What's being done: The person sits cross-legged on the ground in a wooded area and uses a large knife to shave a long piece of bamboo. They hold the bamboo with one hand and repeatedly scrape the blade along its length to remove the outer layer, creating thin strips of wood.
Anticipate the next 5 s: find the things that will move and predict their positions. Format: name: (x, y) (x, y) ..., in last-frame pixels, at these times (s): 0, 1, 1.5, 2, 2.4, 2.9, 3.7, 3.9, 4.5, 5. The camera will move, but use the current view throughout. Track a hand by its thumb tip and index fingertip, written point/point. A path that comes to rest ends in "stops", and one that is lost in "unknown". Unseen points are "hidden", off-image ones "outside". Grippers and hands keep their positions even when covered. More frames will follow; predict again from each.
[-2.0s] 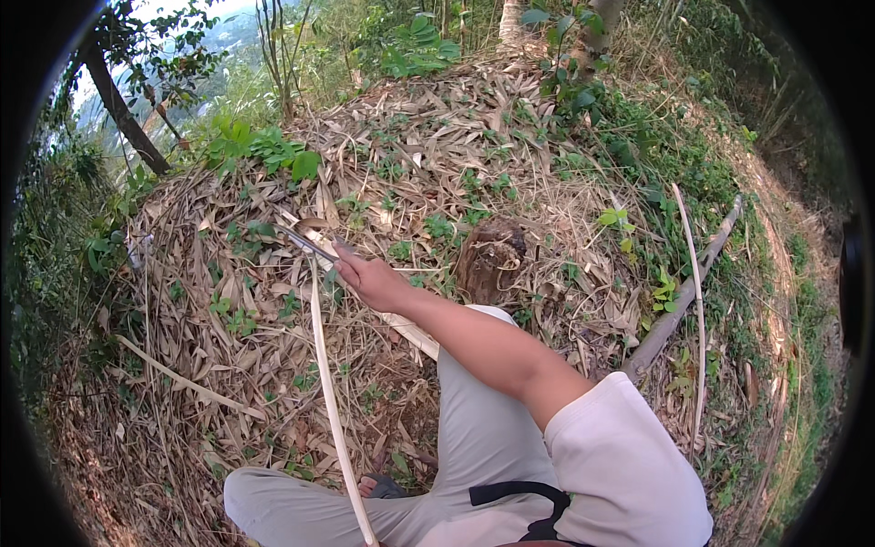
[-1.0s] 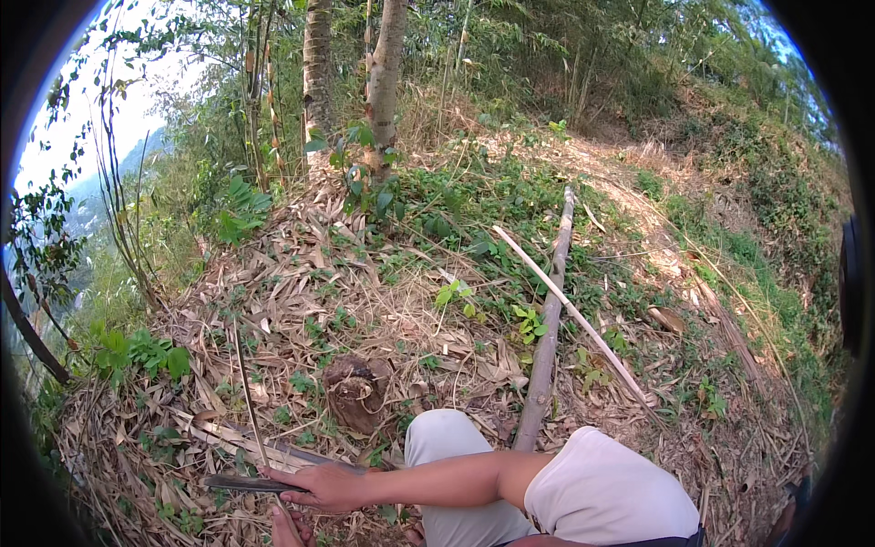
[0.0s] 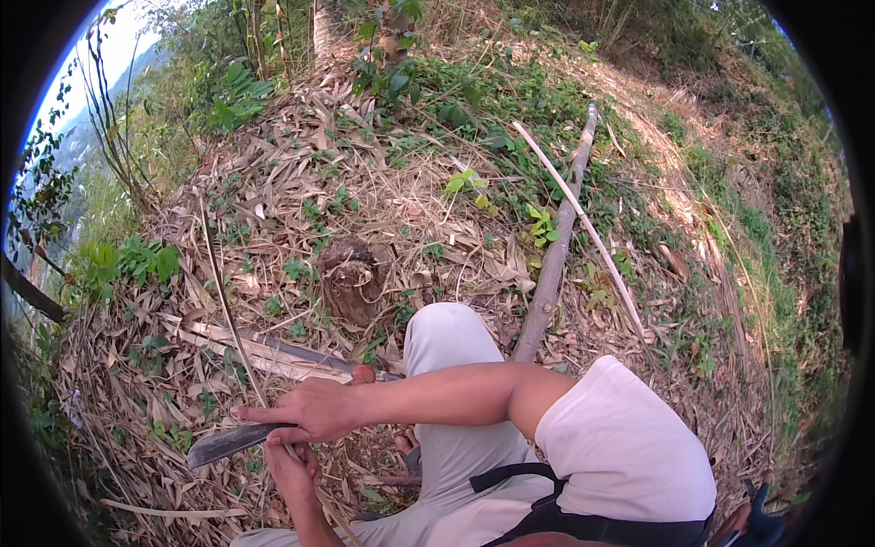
large knife with wooden handle: (254, 433) (257, 463) (258, 459) (264, 460) (266, 453) (265, 459) (302, 436) (306, 434) (284, 450) (279, 476)
long bamboo strip: (254, 383) (252, 414) (248, 413) (260, 414) (275, 419) (289, 455) (307, 459) (312, 461) (298, 468) (282, 478)
left hand: (267, 433)/(288, 434) (269, 452)/(294, 457) (267, 456)/(289, 458) (280, 460)/(302, 463) (280, 455)/(309, 455) (260, 469)/(308, 453) (277, 464)/(314, 456) (279, 463)/(314, 455) (265, 472)/(307, 463) (256, 469)/(303, 482)
right hand: (276, 441)/(241, 408) (282, 465)/(247, 450) (281, 462)/(251, 448) (283, 460)/(254, 446) (288, 461)/(251, 448) (284, 464)/(240, 443) (245, 311)/(221, 330) (243, 338)/(219, 338) (315, 431)/(272, 418) (309, 456)/(302, 443)

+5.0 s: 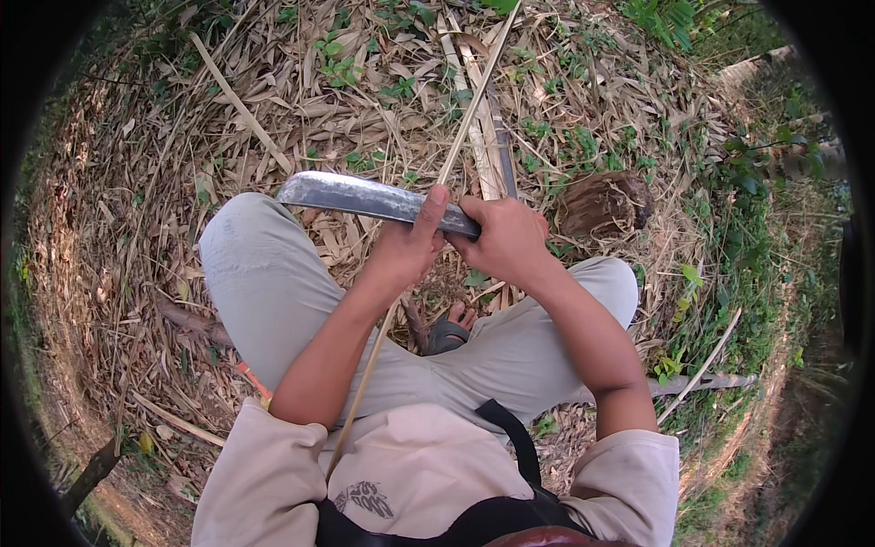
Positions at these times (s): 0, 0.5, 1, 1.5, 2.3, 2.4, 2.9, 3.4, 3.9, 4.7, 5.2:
large knife with wooden handle: (407, 206) (412, 207) (432, 168) (401, 198) (460, 109) (407, 158) (503, 100) (348, 211) (371, 178) (364, 211) (348, 191)
long bamboo strip: (431, 219) (423, 201) (416, 217) (397, 239) (396, 252) (382, 245) (386, 225) (383, 183) (368, 214) (375, 241) (362, 229)
left hand: (436, 184)/(429, 244) (461, 212)/(435, 226) (428, 232)/(409, 245) (398, 283)/(389, 292) (375, 354)/(364, 363) (367, 354)/(356, 361) (367, 312)/(384, 327) (381, 231)/(382, 264) (376, 270)/(377, 284) (378, 295)/(377, 310) (362, 274)/(376, 283)
right hand: (455, 236)/(467, 223) (465, 209)/(474, 203) (466, 195)/(470, 192) (448, 199)/(455, 197) (471, 153)/(477, 154) (456, 167)/(461, 166) (475, 126)/(478, 143) (402, 222)/(409, 214) (426, 197)/(428, 191) (422, 200)/(424, 195) (403, 208)/(411, 207)

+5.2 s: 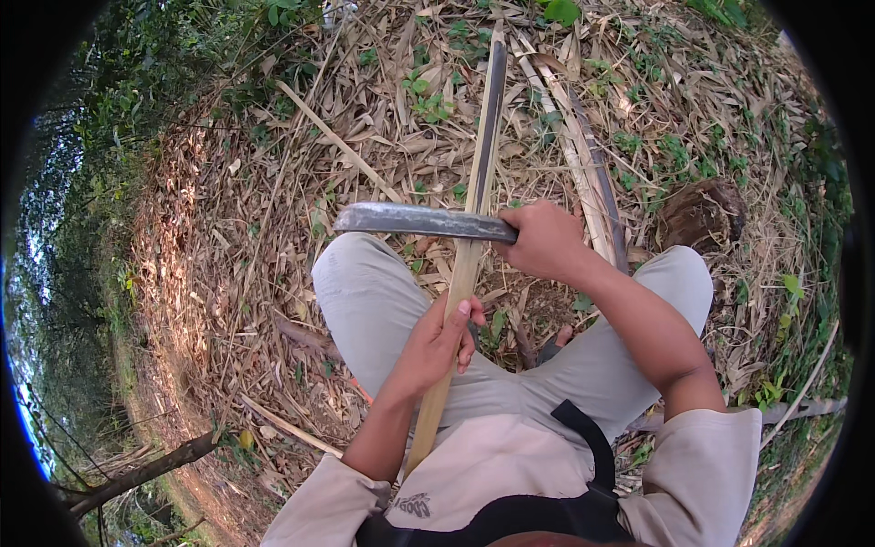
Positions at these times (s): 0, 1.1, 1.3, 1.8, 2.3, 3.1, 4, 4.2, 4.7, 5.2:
large knife with wooden handle: (455, 224) (469, 226) (430, 251) (399, 235) (389, 245) (398, 248) (469, 305) (478, 266) (551, 160) (443, 267)
long bamboo strip: (468, 260) (460, 271) (429, 306) (413, 307) (408, 306) (419, 311) (494, 259) (486, 232) (458, 243) (483, 234)
left hand: (468, 301)/(482, 309) (467, 279)/(475, 276) (438, 289)/(456, 290) (409, 273)/(426, 281) (398, 264)/(422, 287) (424, 270)/(439, 293) (530, 305)/(505, 300) (517, 302)/(500, 299) (462, 274)/(478, 281) (487, 268)/(493, 288)
right hand: (507, 238)/(515, 237) (493, 246)/(500, 241) (461, 260)/(460, 249) (423, 259)/(412, 247) (432, 246)/(413, 229) (436, 263)/(429, 253) (496, 288)/(509, 281) (521, 244)/(530, 245) (526, 198)/(536, 217) (494, 272)/(499, 258)

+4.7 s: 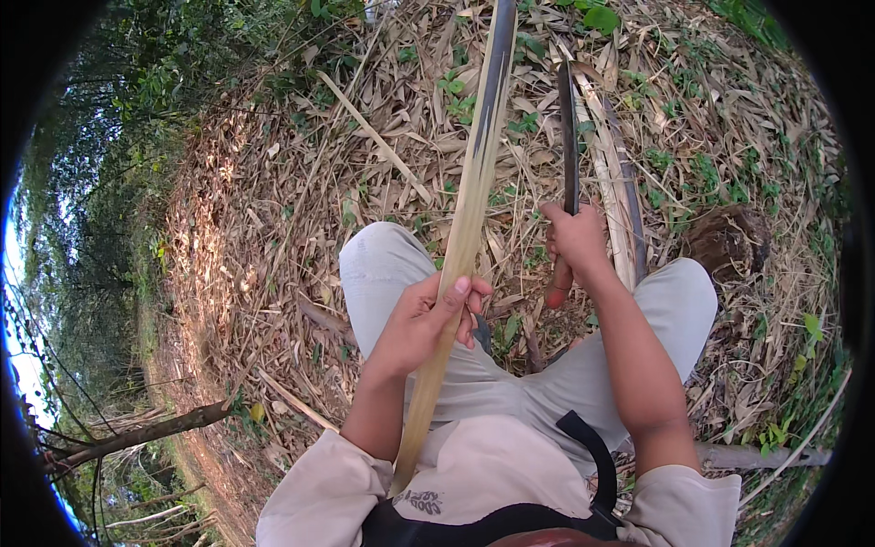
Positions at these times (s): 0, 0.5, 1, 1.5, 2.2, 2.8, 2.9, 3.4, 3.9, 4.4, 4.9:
large knife with wooden handle: (570, 171) (453, 268) (570, 155) (440, 246) (439, 275) (588, 135) (565, 148) (512, 149) (497, 148) (493, 144) (462, 145)
long bamboo strip: (463, 246) (492, 239) (479, 280) (467, 276) (464, 295) (454, 283) (455, 284) (469, 293) (456, 298) (448, 283) (441, 283)
left hand: (464, 277)/(481, 285) (491, 273)/(498, 293) (477, 325)/(485, 341) (471, 294)/(481, 302) (468, 315)/(478, 320) (459, 338)/(468, 344) (458, 310)/(468, 314) (473, 282)/(483, 279) (460, 285)/(472, 280) (453, 257)/(466, 252) (437, 250)/(454, 267)
right hand: (543, 207)/(551, 227) (501, 277)/(508, 264) (571, 194)/(577, 199) (492, 262)/(502, 256) (489, 281)/(492, 274) (561, 169)/(571, 183) (538, 182)/(549, 191) (501, 178)/(509, 194) (487, 182)/(498, 196) (478, 165)/(487, 178) (477, 157)/(478, 176)

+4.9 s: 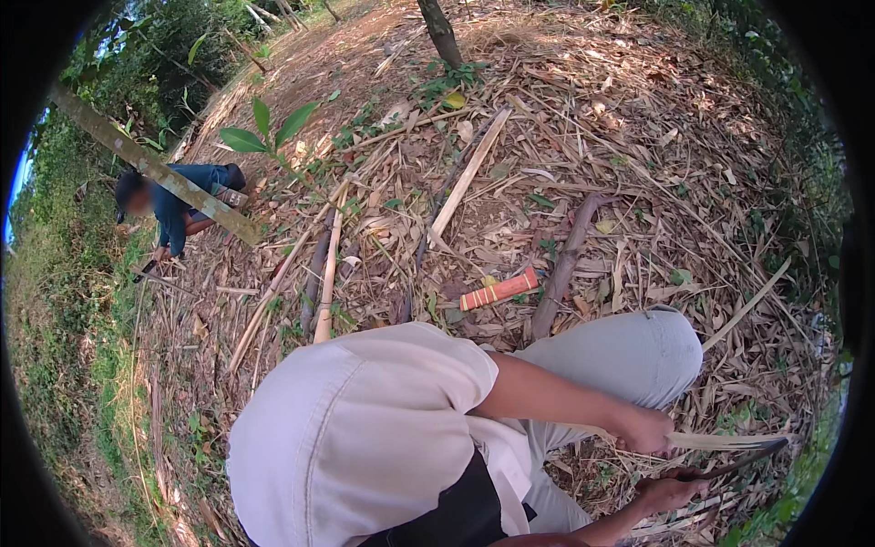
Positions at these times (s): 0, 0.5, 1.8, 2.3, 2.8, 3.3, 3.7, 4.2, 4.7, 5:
large knife with wooden handle: (718, 469) (695, 456) (665, 457) (673, 451) (685, 452) (710, 461) (694, 447) (704, 469) (708, 503) (696, 487)
long bamboo strip: (640, 438) (632, 456) (647, 474) (648, 464) (636, 450) (651, 439) (630, 454) (637, 457) (619, 461) (645, 452)
left hand: (668, 448)/(648, 453) (657, 472)/(648, 472) (642, 482)/(624, 479) (631, 471)/(614, 469) (606, 452)/(591, 453) (633, 449)/(619, 450) (620, 459)/(599, 455) (618, 463)/(596, 459) (583, 456)/(561, 450) (628, 451)/(602, 457)
right hand: (708, 485)/(692, 466) (673, 484)/(671, 469) (655, 479)/(646, 488) (664, 476)/(649, 481) (679, 482)/(648, 489) (687, 484)/(655, 484) (666, 460)/(647, 471) (676, 479)/(654, 484) (691, 508)/(658, 506) (683, 495)/(649, 490)

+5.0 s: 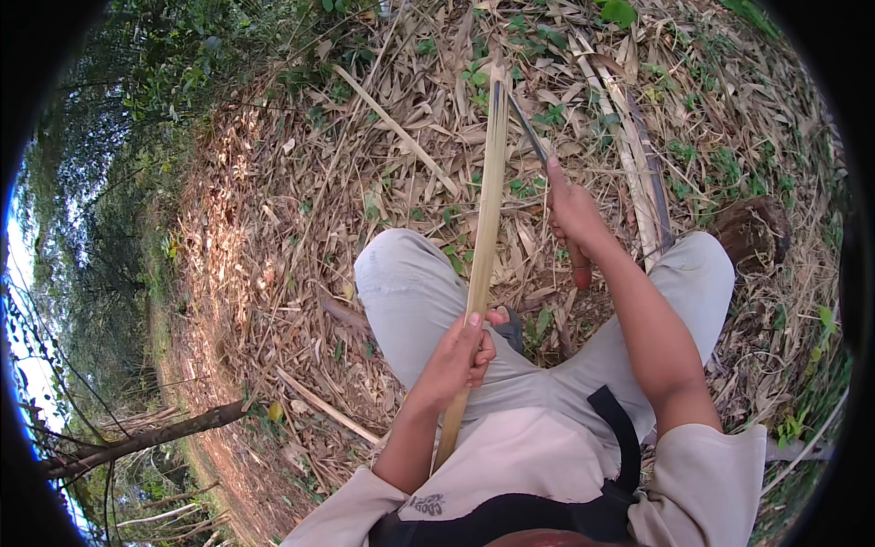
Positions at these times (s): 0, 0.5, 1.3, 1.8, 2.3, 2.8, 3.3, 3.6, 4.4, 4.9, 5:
large knife with wooden handle: (537, 146) (463, 267) (520, 153) (556, 130) (562, 147) (561, 133) (560, 142) (498, 194) (463, 267) (480, 204) (603, 91)
long bamboo strip: (480, 280) (488, 281) (498, 298) (491, 290) (508, 278) (512, 279) (508, 290) (484, 287) (485, 255) (466, 257) (486, 269)
left hand: (474, 314)/(494, 334) (490, 305)/(502, 323) (493, 350)/(496, 372) (481, 344)/(499, 350) (511, 291)/(521, 299) (525, 258)/(531, 268) (521, 274)/(528, 287) (493, 260)/(510, 280) (484, 274)/(494, 297) (473, 282)/(481, 308) (472, 317)/(481, 340)
right hand: (550, 163)/(557, 211) (483, 283)/(514, 261) (537, 178)/(564, 203) (560, 151)/(563, 195) (532, 179)/(551, 193) (544, 159)/(565, 185) (539, 168)/(558, 191) (516, 227)/(541, 225) (478, 287)/(521, 252) (515, 200)/(551, 207) (590, 130)/(601, 172)

